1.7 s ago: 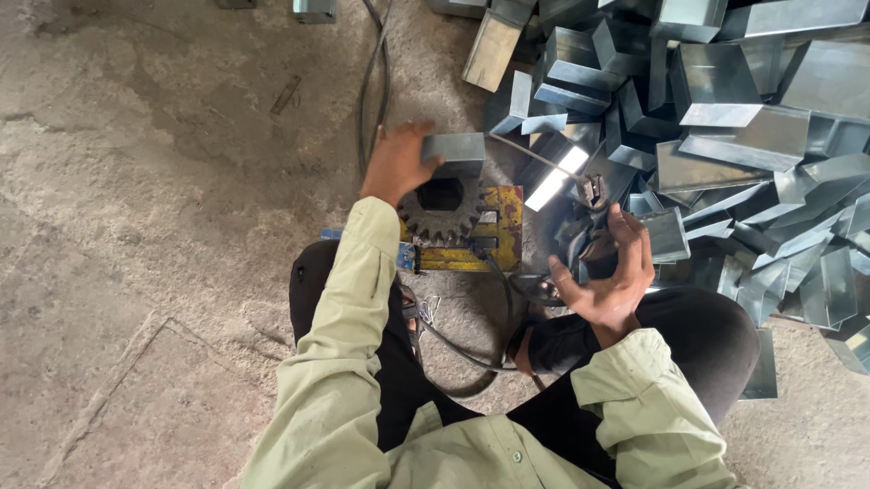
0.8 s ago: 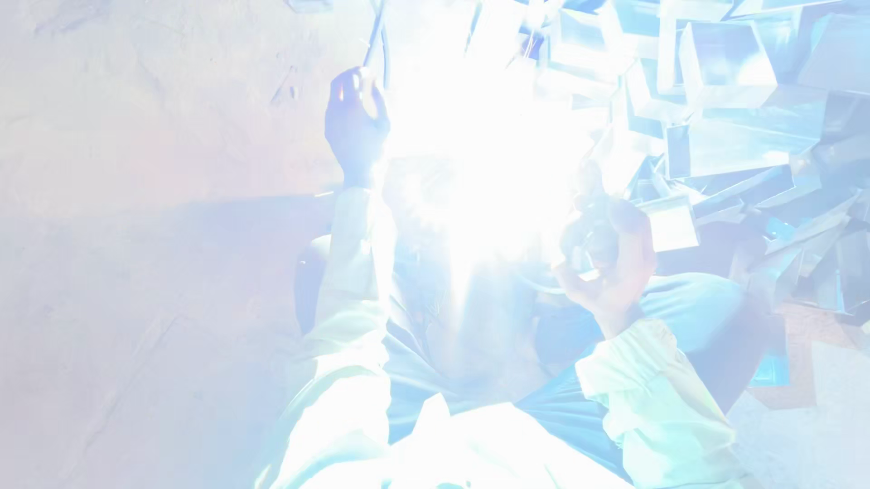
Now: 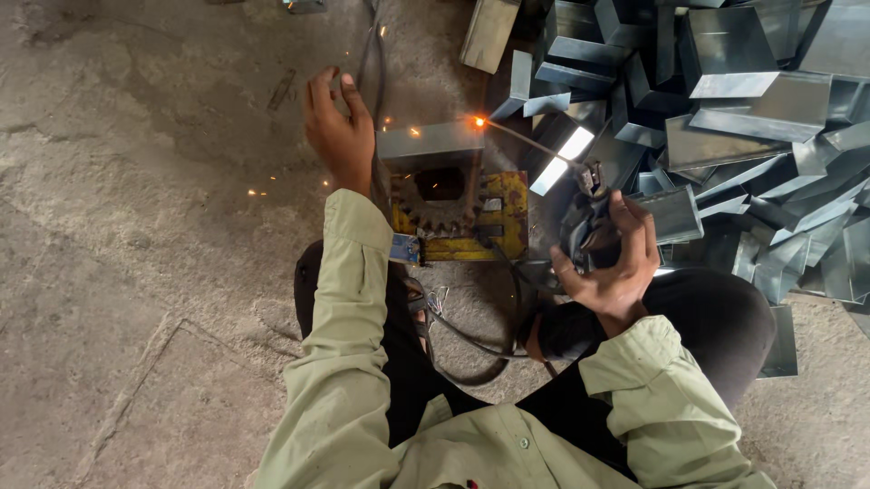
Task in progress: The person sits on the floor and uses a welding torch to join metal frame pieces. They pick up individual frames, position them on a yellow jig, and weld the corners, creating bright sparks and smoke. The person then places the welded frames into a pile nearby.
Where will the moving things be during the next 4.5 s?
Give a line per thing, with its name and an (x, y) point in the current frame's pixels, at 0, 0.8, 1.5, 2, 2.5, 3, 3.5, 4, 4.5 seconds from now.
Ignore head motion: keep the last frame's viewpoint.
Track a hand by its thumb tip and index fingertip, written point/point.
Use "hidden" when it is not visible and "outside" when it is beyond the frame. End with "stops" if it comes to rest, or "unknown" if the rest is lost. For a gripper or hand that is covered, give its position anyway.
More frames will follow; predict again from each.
welding electrode holder with rod: (593, 204) (613, 202) (630, 200) (582, 225) (576, 218) (578, 216) (578, 216) (633, 195) (572, 223)
folded sheet metal frame: (430, 145) (430, 114) (431, 86) (422, 124) stops
left hand: (346, 77)/(337, 72) (346, 78)/(336, 70) (437, 116)/(408, 96) (418, 120)/(423, 124) (421, 121)/(430, 132) (418, 120)/(432, 131) (420, 120)/(429, 126) (422, 124)/(427, 134) (420, 122)/(422, 129)
right hand: (560, 245)/(616, 204) (560, 244)/(622, 194) (583, 244)/(654, 196) (550, 262)/(596, 219) (548, 252)/(545, 264) (551, 253)/(548, 258) (552, 250)/(548, 260) (606, 221)/(650, 182) (548, 257)/(547, 259)

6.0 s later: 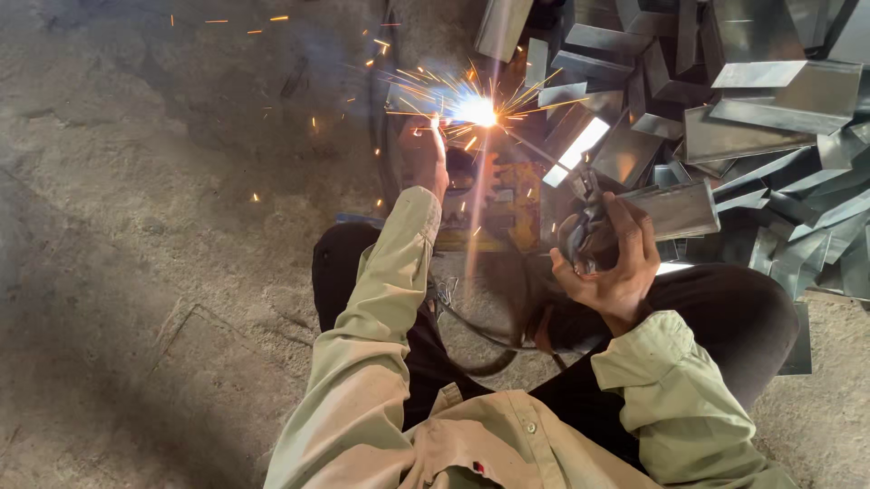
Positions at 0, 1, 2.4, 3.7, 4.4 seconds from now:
welding electrode holder with rod: (589, 208) (630, 200) hidden (627, 201) (597, 214)
folded sheet metal frame: (435, 109) (427, 121) hidden (456, 131) (437, 120)
left hand: (436, 113)/(434, 118) (447, 153)/(443, 127) (362, 64)/(354, 43) (471, 160)/(451, 92) (426, 117)/(425, 118)
right hand: (563, 250)/(606, 204) (585, 241)/(657, 187) (566, 247)/(621, 195) (584, 238)/(657, 190) (563, 249)/(624, 202)

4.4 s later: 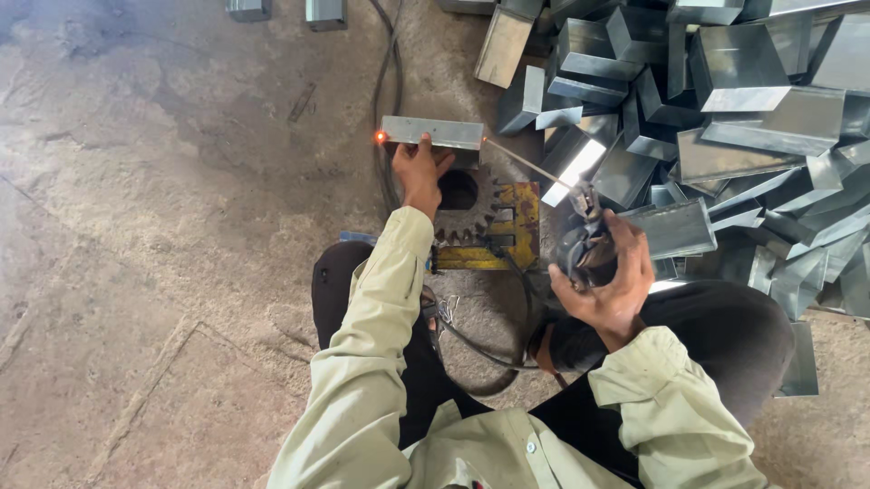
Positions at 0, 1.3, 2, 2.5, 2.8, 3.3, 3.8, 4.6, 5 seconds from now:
welding electrode holder with rod: (587, 227) (576, 220) (627, 203) (682, 203) (719, 203) (788, 197) (774, 188) (609, 196) (594, 192)
folded sheet metal frame: (432, 139) (430, 132) (430, 132) (422, 131) (412, 68) outside outside hidden hidden
folded sheet metal frame: (567, 166) (567, 166) (567, 166) (567, 166) (567, 166) (579, 141) (568, 117) (434, 168) (438, 149)
left hand: (425, 136)/(424, 136) (432, 130)/(433, 140) (431, 129)/(427, 127) (418, 123)/(416, 125) (360, 3)/(356, 5) (580, 176)/(563, 139) (556, 124)/(559, 120) (443, 183)/(447, 145) (459, 168)/(451, 114)
right hand: (556, 262)/(612, 215) (550, 259)/(598, 207) (583, 244)/(659, 203) (640, 240)/(702, 196) (680, 236)/(750, 199) (753, 203)/(819, 191) (733, 204)/(799, 185) (569, 243)/(634, 183) (563, 243)/(615, 185)

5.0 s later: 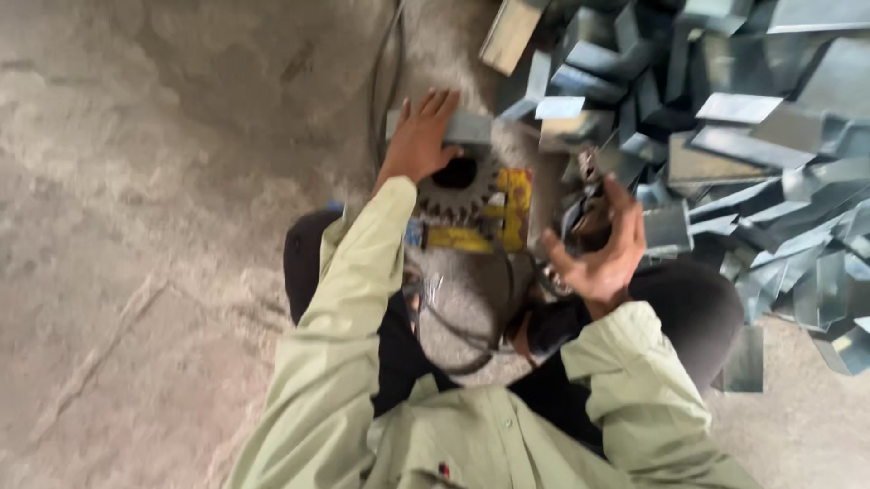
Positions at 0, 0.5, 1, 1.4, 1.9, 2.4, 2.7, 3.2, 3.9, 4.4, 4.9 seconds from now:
welding electrode holder with rod: (590, 190) (575, 199) (581, 194) (571, 191) (572, 194) (599, 194) (601, 195) (599, 202) (578, 216) (574, 209) (576, 208)
folded sheet metal frame: (439, 132) (446, 139) (446, 139) (446, 139) (446, 139) (446, 139) (450, 140) (443, 121) stops
left hand: (455, 155)/(455, 99) (413, 91)/(403, 64) (405, 83)/(400, 57) (407, 89)/(405, 61) (405, 85)/(402, 59) (381, 67)/(371, 50) (463, 156)/(459, 106) (437, 110)/(431, 107) (436, 112)/(442, 120) stops
right hand: (554, 238)/(612, 185) (546, 239)/(596, 185) (552, 234)/(604, 182) (542, 234)/(588, 182) (543, 233)/(592, 182) (564, 234)/(625, 184) (566, 234)/(626, 184) (562, 242)/(624, 191) (549, 254)/(599, 201) stops

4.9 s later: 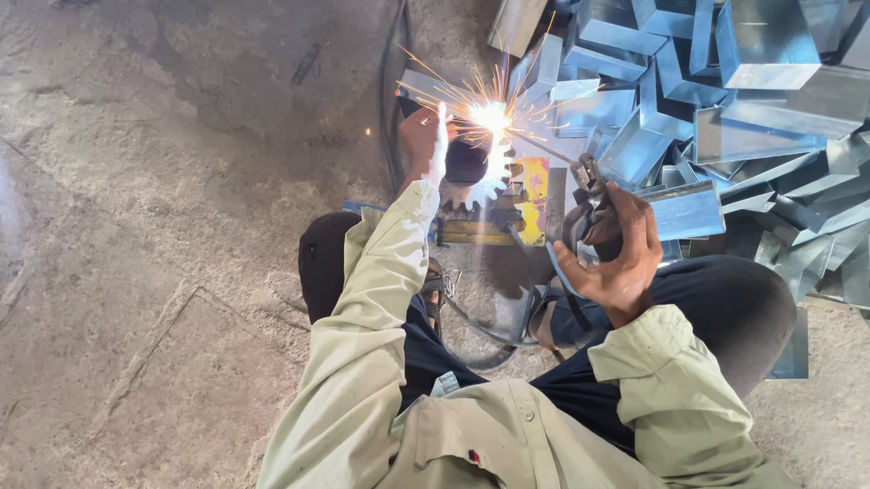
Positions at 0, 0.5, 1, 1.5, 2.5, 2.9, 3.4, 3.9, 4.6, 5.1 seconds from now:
welding electrode holder with rod: (591, 197) (590, 197) (591, 193) (649, 195) (649, 194) (598, 193) (601, 192) (597, 188) (584, 189) (621, 191)
folded sheet metal frame: (450, 105) (452, 107) (451, 101) (449, 131) (444, 141) (448, 144) stops
left hand: (440, 102)/(448, 110) (442, 100)/(449, 110) (444, 100)/(445, 110) (452, 105)/(452, 114) (465, 121)/(469, 114) (463, 108)/(467, 87) (387, 53)/(395, 32) (387, 54)/(396, 35) (383, 60)/(394, 47) (443, 99)/(426, 62)
right hand: (564, 241)/(615, 184) (563, 238)/(615, 183) (565, 237)/(617, 183) (601, 237)/(675, 187) (603, 239)/(673, 190) (570, 234)/(625, 183) (566, 234)/(621, 180) (564, 231)/(620, 177) (554, 230)/(608, 177) (578, 232)/(646, 184)

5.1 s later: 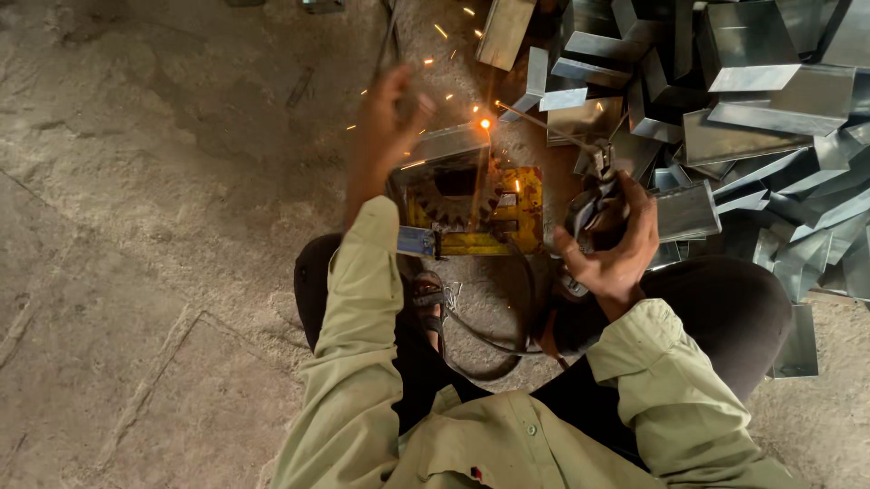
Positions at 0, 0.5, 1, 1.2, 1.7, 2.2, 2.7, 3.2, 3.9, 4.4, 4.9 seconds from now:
welding electrode holder with rod: (602, 185) (607, 192) (587, 191) (586, 189) (583, 188) (578, 188) (625, 196) (546, 230) (586, 188) stops
folded sheet metal frame: (439, 148) (442, 112) (439, 125) (440, 125) (438, 125) (437, 125) (435, 127) (437, 131) (439, 125) stops
left hand: (425, 111)/(406, 77) (444, 117)/(434, 114) (431, 125)/(442, 131) (433, 124)/(444, 130) (431, 125)/(445, 135) (431, 125)/(444, 133) (430, 127)/(443, 135) (431, 131)/(442, 137) (432, 124)/(439, 140) (434, 124)/(442, 140) (435, 125)/(442, 133)
right hand: (565, 229)/(626, 177) (574, 236)/(634, 181) (561, 235)/(610, 178) (557, 232)/(606, 174) (556, 232)/(605, 177) (555, 232)/(600, 177) (620, 195)/(635, 181) (534, 254)/(549, 212) (565, 230)/(611, 173) (558, 231)/(602, 171) (557, 230)/(603, 172)

